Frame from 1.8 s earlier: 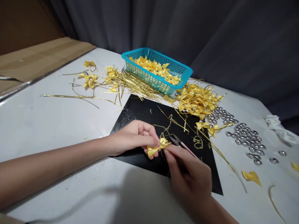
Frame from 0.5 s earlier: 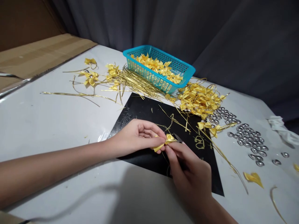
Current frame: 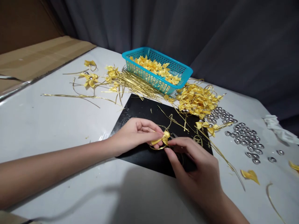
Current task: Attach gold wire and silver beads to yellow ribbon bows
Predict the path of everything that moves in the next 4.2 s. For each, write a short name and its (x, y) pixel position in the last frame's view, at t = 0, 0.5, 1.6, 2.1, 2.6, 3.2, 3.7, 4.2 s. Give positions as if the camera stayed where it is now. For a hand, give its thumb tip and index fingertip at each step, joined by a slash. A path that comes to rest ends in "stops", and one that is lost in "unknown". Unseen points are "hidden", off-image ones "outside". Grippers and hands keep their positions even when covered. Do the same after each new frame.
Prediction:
needle with thin yellow thread: (163, 147) (163, 148) hidden hidden (189, 194) (180, 175) hidden hidden
left hand: (164, 136)/(163, 137) (166, 139)/(164, 141) (165, 144)/(164, 144) (160, 143)/(161, 142) (165, 142)/(164, 138) (163, 146)/(160, 138) (158, 146)/(160, 140) (158, 145)/(160, 141)
right hand: (170, 148)/(168, 145) (167, 150)/(162, 149) unknown

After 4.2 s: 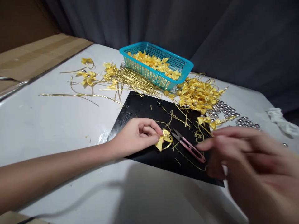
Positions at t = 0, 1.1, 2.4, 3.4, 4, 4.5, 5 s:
yellow ribbon bow with gold wire and silver bead: (164, 138) (165, 138) (166, 139) (168, 139) (170, 138) (171, 136) (170, 134)
left hand: (159, 141)/(161, 138) (161, 141)/(161, 137) (166, 146)/(161, 143) (166, 146)/(163, 143) (167, 143)/(166, 141) (165, 140)/(166, 141) (162, 138)/(165, 140)

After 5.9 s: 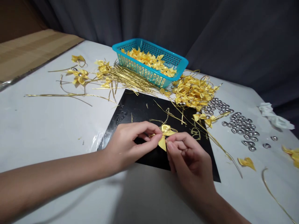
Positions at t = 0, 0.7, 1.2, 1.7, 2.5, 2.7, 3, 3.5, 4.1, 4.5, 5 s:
yellow ribbon bow with gold wire and silver bead: (164, 134) (168, 133) (171, 136) (170, 136) (167, 135) (168, 134) (169, 134) (165, 135) (167, 133) (165, 132) (164, 134)
left hand: (157, 137)/(159, 138) (159, 137)/(162, 140) (162, 145)/(169, 147) (162, 142)/(167, 144) (160, 141)/(163, 139) (159, 140)/(163, 140) (159, 141)/(163, 139) (162, 137)/(162, 137) (160, 138)/(163, 138) (159, 138)/(162, 138) (160, 137)/(161, 136)

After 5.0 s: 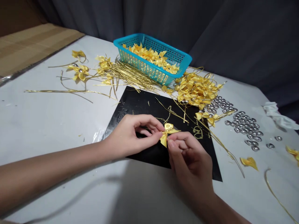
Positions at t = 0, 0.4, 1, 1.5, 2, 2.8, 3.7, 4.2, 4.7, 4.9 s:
yellow ribbon bow with gold wire and silver bead: (167, 133) (160, 132) (160, 135) (160, 134) (162, 134) (166, 135) (161, 136) (161, 137) (159, 139) (159, 139)
needle with thin yellow thread: (168, 139) (168, 138) hidden hidden hidden hidden (186, 152) (175, 143) hidden hidden
left hand: (162, 135)/(163, 134) (153, 135)/(157, 135) (155, 137)/(158, 137) (157, 137)/(155, 140) (158, 137)/(158, 139) (162, 137)/(168, 137) (155, 136)/(158, 139) (154, 136)/(159, 138) stops
right hand: (168, 138)/(167, 144) (171, 138)/(169, 143) (167, 140)/(165, 145) (165, 142)/(165, 149) (165, 142)/(164, 147) (169, 144)/(166, 147) (207, 128)/(209, 130) (178, 135)/(175, 131) (166, 141)/(161, 141) (166, 140)/(162, 142)

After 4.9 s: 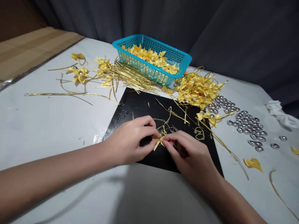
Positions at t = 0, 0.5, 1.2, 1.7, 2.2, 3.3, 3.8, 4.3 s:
yellow ribbon bow with gold wire and silver bead: (160, 141) (161, 139) (161, 139) (162, 135) (161, 137) (161, 139) (164, 137) (169, 137)
needle with thin yellow thread: hidden hidden hidden (183, 134) (165, 142) (163, 144) (163, 143) (166, 145)
left hand: (155, 138)/(161, 139) (158, 140)/(157, 141) (152, 139)/(152, 139) (156, 136)/(156, 139) (156, 140)/(154, 142) (157, 136)/(154, 140) (159, 136)/(158, 140) (162, 138)/(160, 143)
right hand: (167, 142)/(163, 144) (167, 143)/(162, 145) (167, 140)/(163, 144) (182, 138)/(185, 125) (169, 145)/(167, 152) (166, 146)/(165, 157) (166, 147)/(166, 154) (168, 150)/(168, 157)

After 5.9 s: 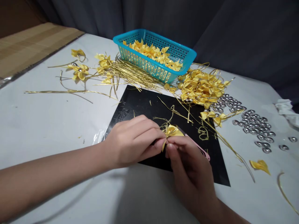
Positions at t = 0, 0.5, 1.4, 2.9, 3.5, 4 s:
needle with thin yellow thread: (167, 142) (168, 142) (169, 142) (178, 144) (170, 143) (169, 143)
right hand: (171, 146)/(165, 146) (172, 149)/(166, 150) (173, 150)/(169, 155) (181, 148)/(186, 160) (174, 147)/(177, 158) (174, 146)/(174, 157)

